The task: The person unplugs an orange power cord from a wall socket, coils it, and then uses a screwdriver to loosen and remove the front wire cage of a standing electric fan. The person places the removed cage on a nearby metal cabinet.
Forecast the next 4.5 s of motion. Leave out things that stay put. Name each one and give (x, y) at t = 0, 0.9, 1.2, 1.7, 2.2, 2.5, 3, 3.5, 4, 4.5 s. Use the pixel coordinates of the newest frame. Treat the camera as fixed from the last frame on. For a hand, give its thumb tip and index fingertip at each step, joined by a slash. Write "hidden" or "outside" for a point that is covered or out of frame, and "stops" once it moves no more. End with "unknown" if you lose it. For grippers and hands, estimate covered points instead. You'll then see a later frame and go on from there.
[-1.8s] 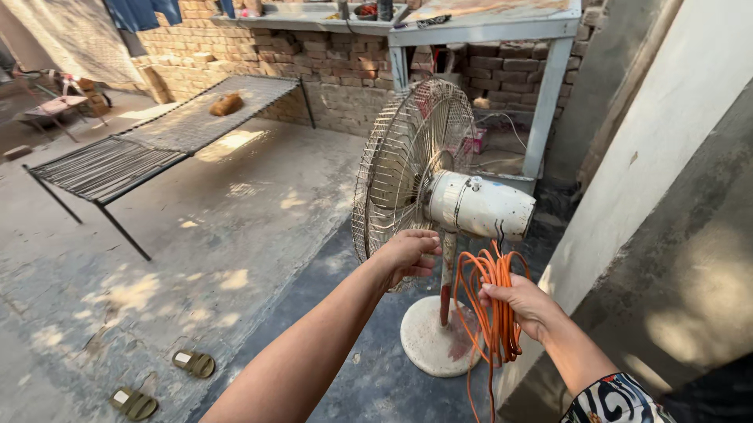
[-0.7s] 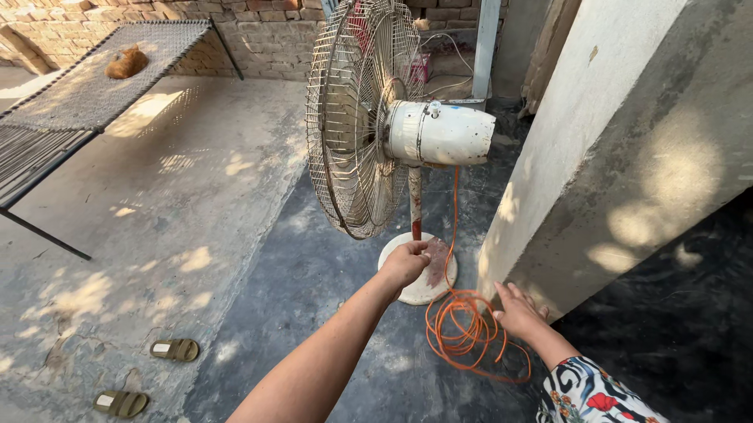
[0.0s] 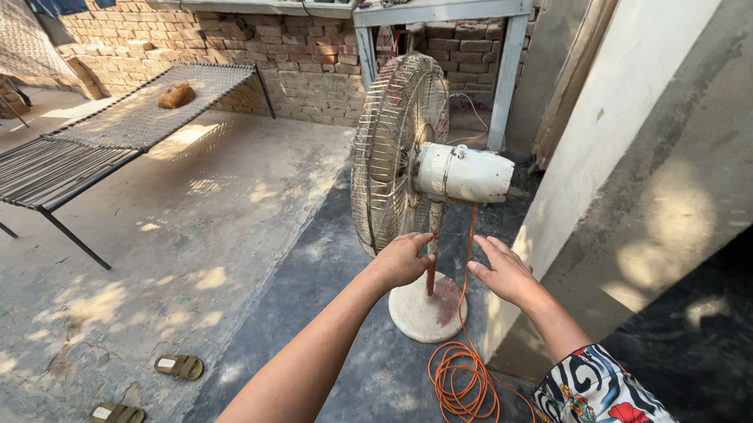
white standing fan with wire cage: (418, 170) (418, 170) (418, 170) (418, 170) (418, 156) (412, 158) (390, 148) (379, 156) (372, 139) (374, 130)
left hand: (432, 258)/(430, 235) (296, 172)/(307, 163) (300, 147)/(313, 138) (285, 103)/(299, 97) (294, 76)/(309, 70) (320, 74)/(334, 70) (351, 67)/(366, 62) (375, 63)/(397, 62) (350, 55)/(367, 59) (379, 39)/(390, 51)
right hand: (471, 265)/(478, 238) (350, 170)/(361, 158) (374, 130)/(385, 120) (405, 77)/(433, 66) (426, 73)/(465, 84) (418, 71)/(459, 77) (394, 78)/(429, 80) (364, 97)/(394, 92) (368, 77)/(391, 74) (357, 46)/(381, 50)

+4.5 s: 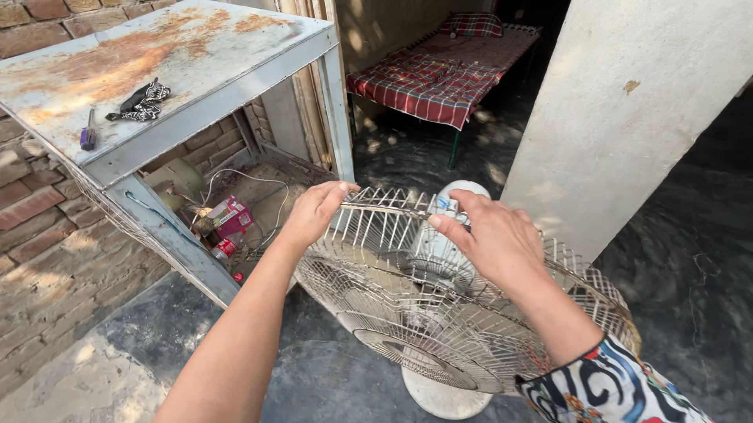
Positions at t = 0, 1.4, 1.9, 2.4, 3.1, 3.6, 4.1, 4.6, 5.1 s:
white standing fan with wire cage: (445, 300) (481, 339) (461, 319) (442, 297) (427, 306) (437, 303) (464, 310) (470, 311) (474, 312)
left hand: (344, 185)/(354, 188) (432, 287)/(425, 258) (418, 262)/(411, 238) (358, 212)/(365, 195) (353, 229)/(358, 204) (349, 223)/(357, 201) (468, 211)/(463, 191) (484, 206)/(470, 194) (482, 208)/(461, 204)
right hand: (432, 219)/(456, 195) (581, 283)/(566, 243) (550, 213)/(542, 189) (512, 201)/(511, 185) (519, 232)/(513, 201) (521, 233)/(519, 198) (509, 229)/(509, 194) (474, 262)/(496, 198) (471, 264)/(500, 199)

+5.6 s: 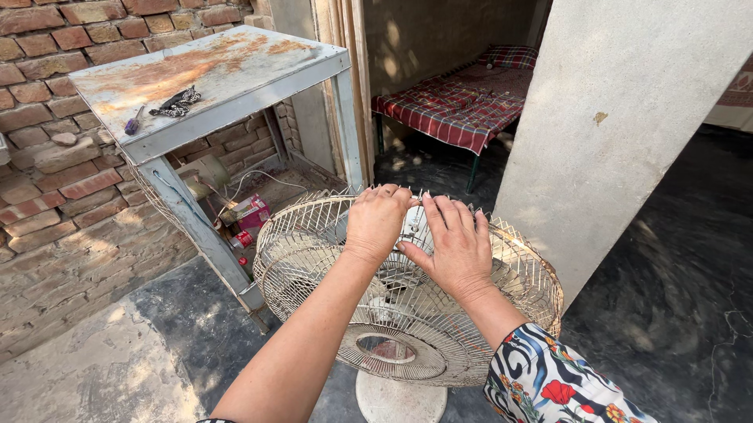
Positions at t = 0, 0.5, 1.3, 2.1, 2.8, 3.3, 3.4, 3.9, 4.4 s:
white standing fan with wire cage: (402, 294) (404, 293) (403, 296) (409, 297) (408, 290) (409, 291) (413, 290) (403, 267) (403, 267)
left hand: (416, 202)/(401, 203) (416, 203)/(401, 204) (414, 202)/(402, 203) (406, 215)/(391, 177) (398, 223)/(387, 181) (402, 226)/(391, 183) (403, 226)/(391, 183) (374, 230)/(365, 186) (189, 149)/(179, 123)
right hand: (399, 248)/(429, 196) (400, 249)/(431, 197) (399, 248)/(429, 196) (419, 218)/(436, 180) (414, 206)/(425, 191) (418, 207)/(433, 201) (419, 208)/(431, 200) (373, 188)/(382, 166) (235, 175)/(249, 153)

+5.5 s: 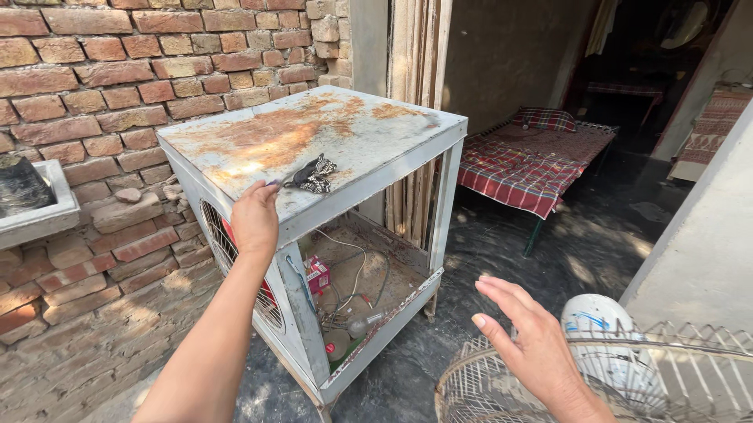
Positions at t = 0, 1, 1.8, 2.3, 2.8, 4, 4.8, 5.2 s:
white standing fan with wire cage: (600, 385) (600, 385) outside outside outside (562, 412) (571, 376) (571, 376)
purple-handled screwdriver: (272, 184) outside outside outside outside outside (711, 401) (547, 327)
left hand: (276, 193)/(278, 187) (705, 397)/(712, 368) (716, 366)/(712, 335) (707, 363)/(705, 335) (702, 364)/(708, 338) (687, 378)/(695, 351) (661, 382)/(695, 341) (442, 296)/(451, 284)
right hand: (478, 318)/(481, 284) outside outside outside outside outside outside (559, 344)/(561, 325)

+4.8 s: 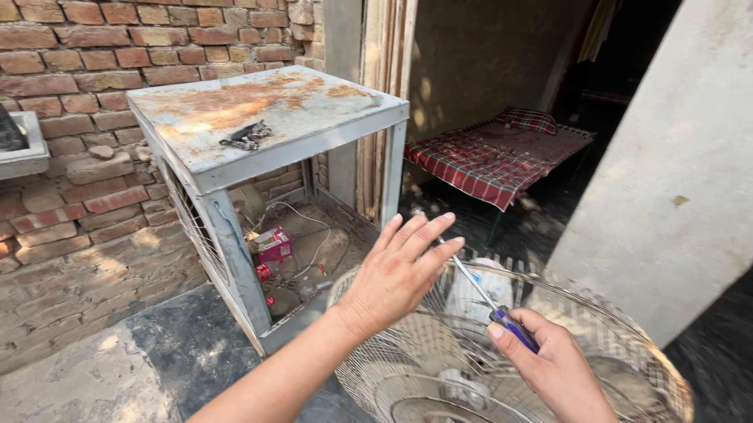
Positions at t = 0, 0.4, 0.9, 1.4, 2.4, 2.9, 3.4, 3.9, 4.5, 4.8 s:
white standing fan with wire cage: (488, 358) (488, 358) (488, 358) (488, 358) (488, 358) (488, 358) (487, 375) (482, 369) stops
purple-handled screwdriver: (485, 298) (376, 241) (233, 119) (227, 140) (214, 144) stops
left hand: (434, 274)/(454, 241) (311, 219)/(319, 210) (209, 154)/(205, 160) (206, 162)/(207, 161) (292, 174)/(295, 160) (426, 242)/(434, 224) (527, 278)/(526, 267) (535, 282)/(524, 267) (540, 284)/(532, 256) (543, 289)/(529, 261)
right hand: (494, 330)/(495, 328) (391, 258)/(404, 249) (405, 236)/(417, 219) (423, 256)/(437, 239) (461, 255)/(469, 235) (541, 275)/(546, 255) (523, 296)/(547, 262) (520, 297)/(546, 262) (509, 311)/(547, 258) (508, 320)/(540, 262)

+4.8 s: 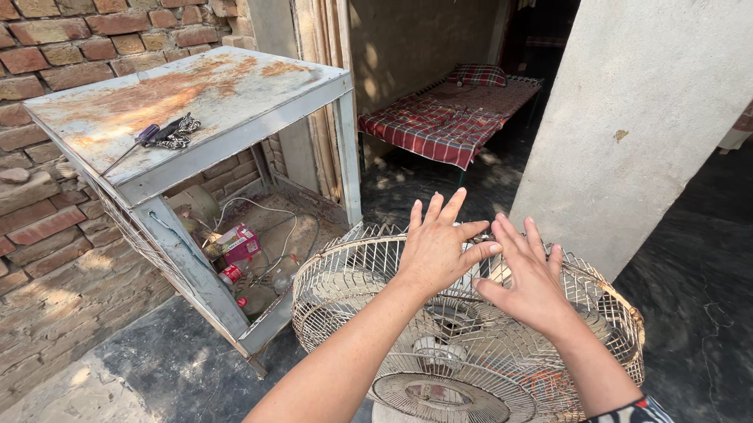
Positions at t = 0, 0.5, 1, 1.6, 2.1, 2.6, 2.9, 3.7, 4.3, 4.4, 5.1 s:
white standing fan with wire cage: (459, 329) (459, 329) (457, 330) (458, 328) (459, 329) (462, 332) (451, 332) (447, 325) (443, 327) (442, 326) (436, 318)
left hand: (501, 252)/(486, 225) (495, 247)/(478, 226) (469, 223)/(455, 228) (464, 229)/(453, 203) (461, 254)/(452, 218) (432, 275)/(425, 238) (413, 281)/(410, 243) (349, 267)/(349, 238) (339, 259)/(345, 243) (336, 259)/(345, 243) (344, 257)/(343, 244)
right hand: (472, 288)/(497, 223) (472, 275)/(500, 223) (471, 278)/(498, 220) (471, 275)/(495, 221) (476, 275)/(500, 219) (489, 265)/(504, 222) (450, 264)/(458, 227) (360, 267)/(368, 233) (360, 265)/(374, 236) (353, 266)/(368, 236) (349, 265)/(356, 240)

